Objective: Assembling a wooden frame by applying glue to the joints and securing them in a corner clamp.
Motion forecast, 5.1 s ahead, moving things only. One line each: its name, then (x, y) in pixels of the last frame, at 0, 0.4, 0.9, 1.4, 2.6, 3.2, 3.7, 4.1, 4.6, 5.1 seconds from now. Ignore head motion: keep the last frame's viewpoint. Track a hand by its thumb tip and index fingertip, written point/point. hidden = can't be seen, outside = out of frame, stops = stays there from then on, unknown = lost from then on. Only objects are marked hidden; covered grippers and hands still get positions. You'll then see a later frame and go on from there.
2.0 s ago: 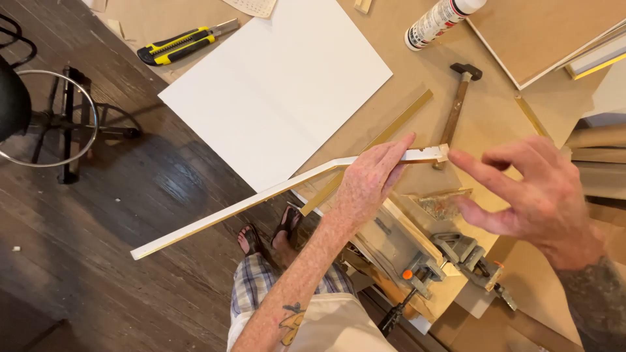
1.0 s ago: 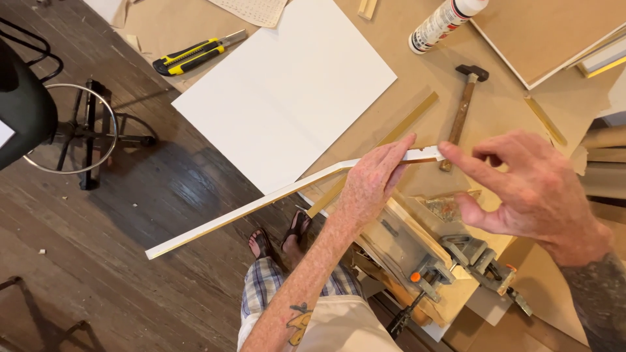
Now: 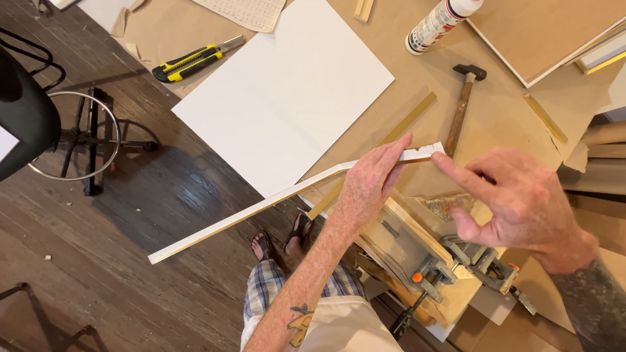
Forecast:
L-shaped white and gold frame half: (323, 176) (322, 176) (323, 177) (322, 175) (539, 155) (510, 159) (513, 162) (518, 156) (524, 167) (514, 163)
wooden-handled hammer: (460, 108) (460, 108) (460, 108) (460, 108) (460, 108) (460, 108) (460, 108) (461, 60) (497, 82) (496, 89)
left hand: (402, 164)/(408, 137) (402, 163)/(407, 137) (402, 163)/(407, 136) (405, 163)/(411, 135) (447, 100)/(463, 103) (452, 100)/(461, 107) (448, 106)/(457, 110) (446, 102)/(461, 105) (447, 105)/(463, 109) (453, 110)/(461, 109)
right hand: (453, 203)/(443, 159) (455, 207)/(442, 164) (463, 201)/(447, 156) (433, 163)/(472, 74) (533, 307)/(580, 299) (474, 271)/(500, 265) (485, 95)/(519, 77) (458, 79)/(497, 43) (486, 72)/(518, 41) (545, 194)/(581, 182)

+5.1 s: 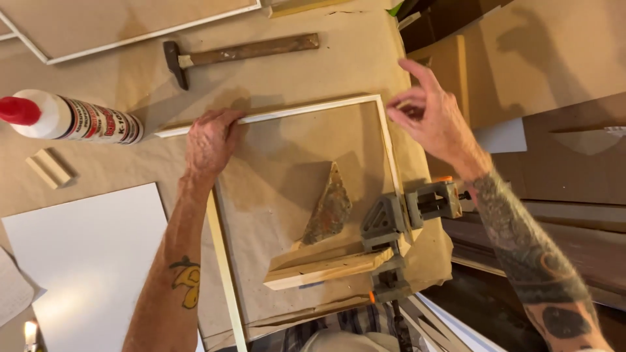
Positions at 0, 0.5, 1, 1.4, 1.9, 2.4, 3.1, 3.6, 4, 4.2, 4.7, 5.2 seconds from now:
L-shaped white and gold frame half: (227, 279) (227, 279) (216, 267) outside outside outside outside outside outside outside outside outside
white glue bottle with red nozzle: (73, 119) (73, 119) (73, 119) (73, 119) (73, 119) (48, 165) hidden hidden hidden hidden hidden hidden
left hand: (239, 126)/(244, 114) (226, 187)/(195, 172) (220, 306)/(203, 292) outside outside outside outside outside outside outside outside outside
right hand: (388, 111)/(401, 63) (389, 151)/(411, 102) (335, 240)/(307, 206) outside (172, 199)/(112, 221) (27, 132)/(27, 138) unknown

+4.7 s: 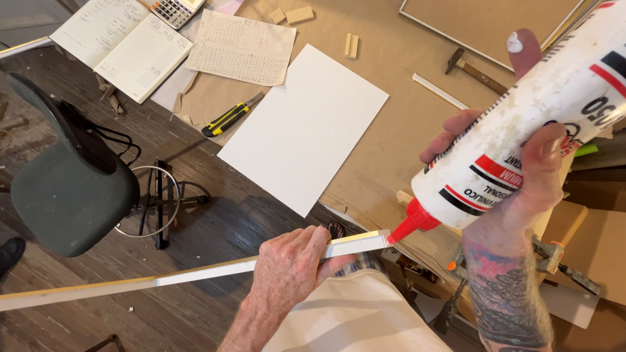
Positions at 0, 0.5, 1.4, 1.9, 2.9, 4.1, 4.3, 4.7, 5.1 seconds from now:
L-shaped white and gold frame half: (158, 281) (159, 279) (213, 220) (356, 210) (376, 174) (386, 157) (395, 151) (396, 150) (397, 162)
white glue bottle with red nozzle: (518, 124) (522, 122) (574, 86) (605, 245) (499, 187) (500, 173) (521, 172) (494, 167) (608, 138)
left hand: (353, 257)/(315, 255) (353, 260)/(316, 256) (351, 301)/(350, 264) (179, 201)/(194, 231) (275, 240)/(287, 233) (460, 150)/(458, 134) (468, 154)/(470, 138) (469, 159)/(471, 139) (463, 153)/(468, 126)
right hand: (540, 140)/(527, 49) (546, 135)/(530, 45) outside outside/(589, 199) (529, 190)/(483, 142) (527, 171)/(484, 133) (538, 162)/(508, 129) (522, 153)/(485, 128) outside/(609, 102)

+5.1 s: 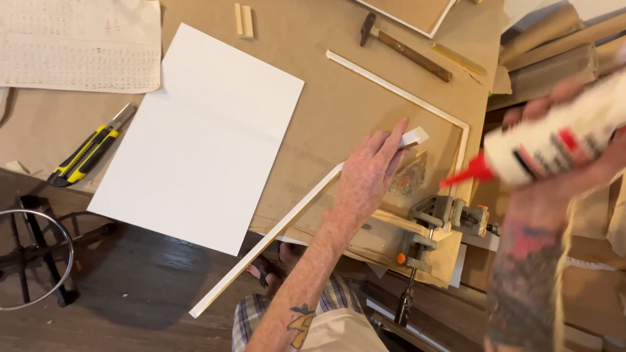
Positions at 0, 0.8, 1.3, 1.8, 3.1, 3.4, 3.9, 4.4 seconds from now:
L-shaped white and gold frame half: (333, 173) (228, 242) (193, 297) (167, 347) (236, 155) (45, 266) outside outside
white glue bottle with red nozzle: (558, 137) (535, 102) (516, 118) (551, 161) outside outside stops
left hand: (401, 150)/(403, 122) (368, 191)/(375, 161) (350, 226)/(358, 198) (346, 258)/(351, 225) (220, 167)/(214, 141) (217, 169)/(198, 133) (236, 293)/(222, 251) outside/(254, 351)
right hand: (622, 133)/(563, 100) (616, 93)/(523, 64) (617, 107)/(514, 43) outside/(481, 144) outside outside (292, 267)/(254, 272) outside

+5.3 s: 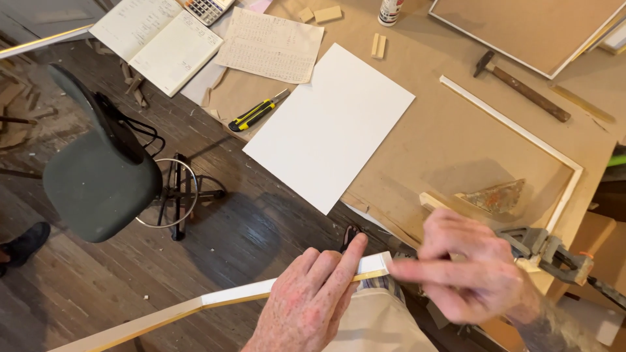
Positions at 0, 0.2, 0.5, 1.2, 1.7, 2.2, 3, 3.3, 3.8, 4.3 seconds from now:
L-shaped white and gold frame half: (202, 302) (201, 303) (196, 308) (195, 304) (229, 282) (274, 258) (188, 283) (98, 277) (62, 285) (67, 279)
left hand: (355, 272)/(358, 235) (356, 273)/(359, 236) (356, 271)/(359, 237) (351, 273)/(356, 235) (82, 349)/(138, 314) (41, 264)/(83, 254) (309, 196)/(306, 166) (293, 220)/(307, 190) (299, 239)/(314, 206) (302, 243)/(317, 209)
right hand: (417, 262)/(393, 268) (421, 266)/(390, 264) (429, 273)/(398, 273) (442, 273)/(418, 271) (364, 136)/(361, 131) (362, 123)/(368, 110) (333, 224)/(337, 184) (388, 225)/(366, 208) (391, 236)/(364, 228) (395, 245)/(370, 248)

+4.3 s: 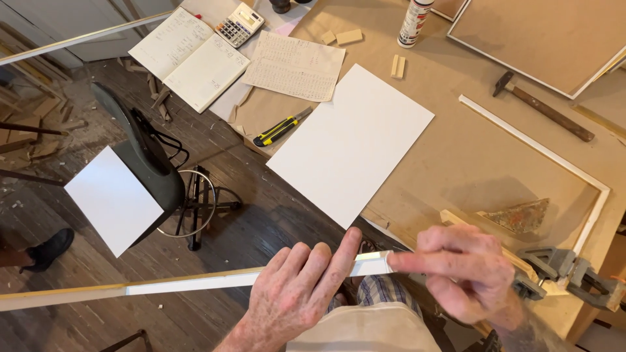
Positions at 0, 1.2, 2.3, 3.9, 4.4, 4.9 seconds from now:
L-shaped white and gold frame half: (127, 289) (139, 296) (153, 295) hidden (408, 348) outside
left hand: (336, 262)/(351, 229) (355, 270)/(363, 237) (355, 276)/(367, 242) unknown
right hand: (426, 266)/(403, 269) (438, 257)/(409, 259) (463, 274)/(426, 267) (388, 299)/(392, 283) (383, 312)/(385, 285) (417, 276)/(422, 274)

